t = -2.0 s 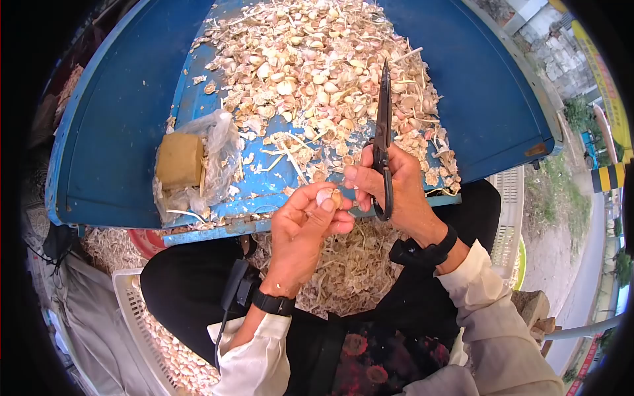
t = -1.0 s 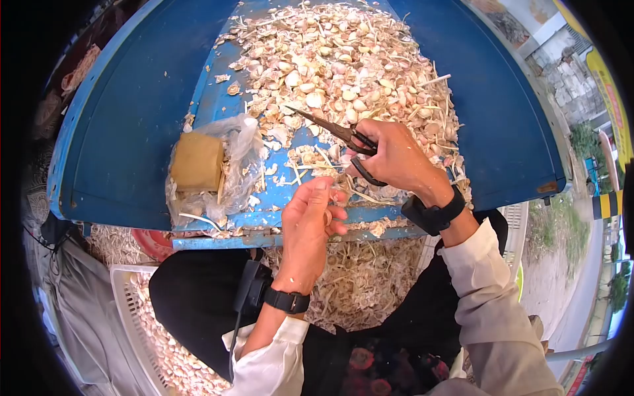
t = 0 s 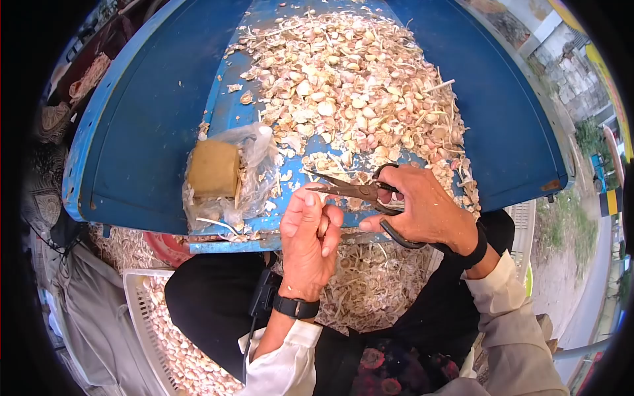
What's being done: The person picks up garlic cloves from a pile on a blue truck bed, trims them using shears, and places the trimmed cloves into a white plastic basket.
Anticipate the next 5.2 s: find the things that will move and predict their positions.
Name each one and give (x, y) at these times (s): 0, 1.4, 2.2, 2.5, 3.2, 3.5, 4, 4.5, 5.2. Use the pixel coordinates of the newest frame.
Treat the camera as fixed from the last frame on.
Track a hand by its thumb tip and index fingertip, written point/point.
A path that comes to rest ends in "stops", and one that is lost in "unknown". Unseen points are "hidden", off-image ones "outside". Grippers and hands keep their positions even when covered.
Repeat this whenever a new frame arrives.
black metal shears: (362, 193) (385, 118) (335, 141) (360, 145) (344, 132) (368, 139) (387, 182) (409, 198) (460, 112)
handful of garlic cloves: (321, 218) (336, 202) (333, 214) (338, 205) (344, 209) (337, 201) (330, 206) (340, 207) (363, 219)
left hand: (308, 193)/(322, 189) (312, 171)/(333, 178) (324, 182)/(338, 179) (324, 178)/(340, 173) (334, 179)/(345, 180) (350, 177)/(343, 165) (350, 182)/(350, 178) (355, 192)/(356, 177) (364, 191)/(369, 190)
right hand: (368, 232)/(393, 197) (380, 139)/(392, 137) (353, 155)/(362, 150) (363, 170)/(370, 164) (360, 140)/(373, 133) (356, 172)/(367, 171) (397, 212)/(425, 183) (395, 222)/(419, 220) (460, 127)/(465, 128)

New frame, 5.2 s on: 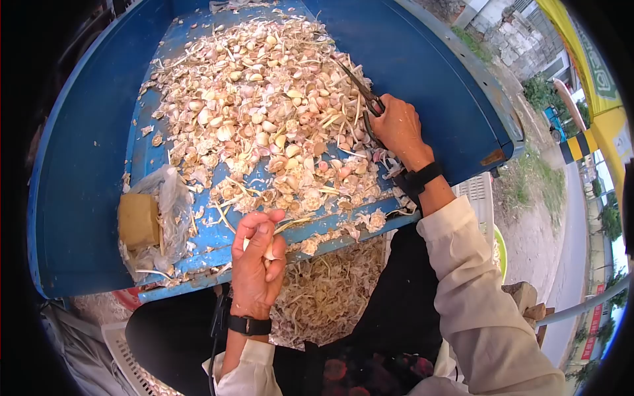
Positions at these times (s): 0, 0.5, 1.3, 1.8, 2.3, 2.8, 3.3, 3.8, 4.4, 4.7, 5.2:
black metal shears: (369, 98) (269, 238) (264, 167) (292, 167) (269, 174) (248, 200) (342, 149) (369, 121) (350, 148) (305, 184) (308, 185)
handful of garlic cloves: (263, 247) (255, 245) (242, 241) (235, 239) (239, 247) (233, 245) hidden hidden hidden hidden hidden
left hand: (258, 219)/(265, 216) (249, 203)/(275, 195) (220, 217)/(241, 206) (212, 220)/(226, 206) (223, 220)/(235, 208) (230, 225)/(241, 209) (131, 369)/(127, 362) outside/(123, 374) (291, 218)/(298, 212) (303, 215)/(313, 199) (260, 226)/(270, 210)
right hand: (372, 115)/(379, 114) (283, 219)/(275, 208) (238, 202)/(250, 197) (265, 188)/(277, 187) (237, 204)/(249, 199) (244, 216)/(261, 207) (343, 166)/(354, 162) (346, 149)/(357, 144) (361, 167)/(371, 165) (311, 209)/(332, 200) (280, 203)/(287, 218)

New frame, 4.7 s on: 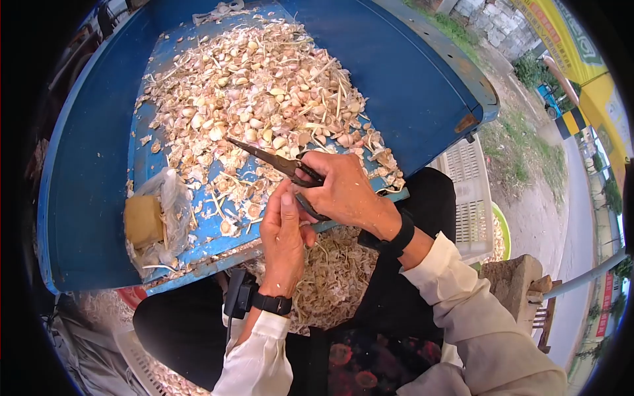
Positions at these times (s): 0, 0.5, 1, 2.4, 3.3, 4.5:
black metal shears: (285, 166) (288, 166) (344, 128) (339, 166) (329, 121) (312, 199)
handful of garlic cloves: hidden (258, 207) (276, 213) (280, 225) (292, 214) (257, 214)
left hand: (285, 193)/(296, 181) (248, 206)/(257, 193) (264, 200)/(276, 201) (261, 197)/(274, 210) (280, 189)/(295, 186) (265, 198)/(268, 188)
right hand: (293, 187)/(312, 179) (264, 183)/(272, 198) (361, 143)/(363, 137) (357, 184)/(361, 174) (332, 145)/(345, 140) (318, 226)/(347, 201)

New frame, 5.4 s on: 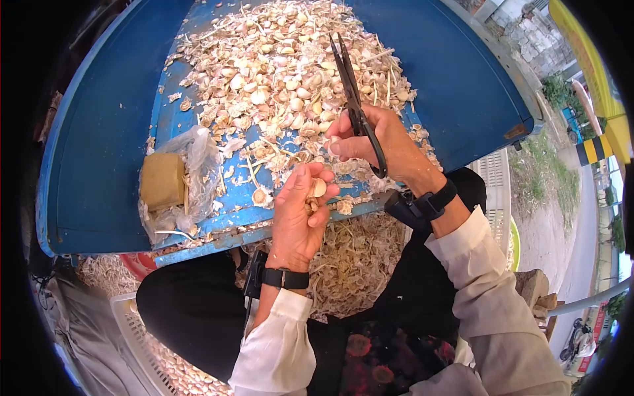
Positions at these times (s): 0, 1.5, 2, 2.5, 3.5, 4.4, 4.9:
black metal shears: (355, 109) (286, 142) (321, 164) (344, 180) (247, 181) (544, 219) (443, 152)
handful of garlic cloves: (315, 193) (264, 193) (257, 180) (250, 179) hidden (291, 208) (313, 185)
left hand: (294, 166)/(315, 166) (248, 171)/(265, 164) (260, 160)/(269, 156) (264, 165)/(264, 149) (249, 177)/(263, 173) (278, 173)/(292, 174) (320, 107)/(321, 112)
right hand: (334, 145)/(341, 134) (279, 168)/(283, 146) (328, 206)/(363, 170) (331, 216)/(364, 198) (268, 198)/(274, 177) (525, 208)/(531, 210) (433, 168)/(442, 168)

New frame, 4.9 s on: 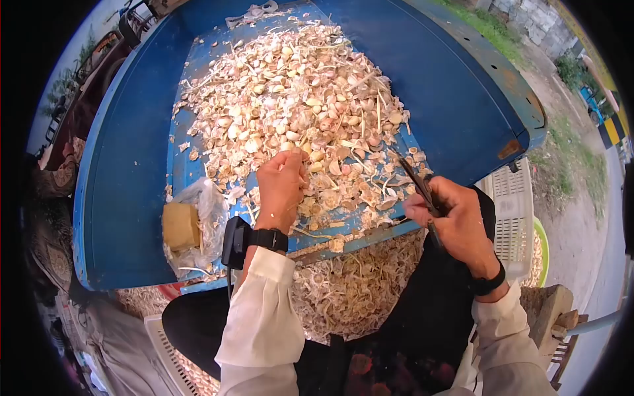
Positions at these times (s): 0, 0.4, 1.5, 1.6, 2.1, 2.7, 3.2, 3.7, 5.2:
black metal shears: (422, 188) (325, 160) (355, 164) (340, 151) (328, 177) (358, 211) (346, 146) (342, 137) (356, 127)
handful of garlic cloves: (296, 232) (310, 215) (301, 242) (299, 238) (315, 231) (309, 237) (321, 228) (328, 213) (338, 194)
left hand: (299, 155)/(303, 158) (302, 180)/(313, 189) (302, 225)/(312, 206) (288, 222)/(303, 206) (304, 202)/(322, 192) (308, 211)/(306, 201) (304, 206)/(316, 200) (310, 191)/(324, 187) (326, 176)/(335, 167)
right hand: (410, 208)/(423, 205) (335, 175)/(345, 167) (345, 197)/(370, 191) (339, 168)/(359, 161) (319, 208)/(327, 198) (364, 230)/(389, 214) (353, 166)/(364, 156) (358, 148)/(367, 144) (354, 146)/(363, 143)

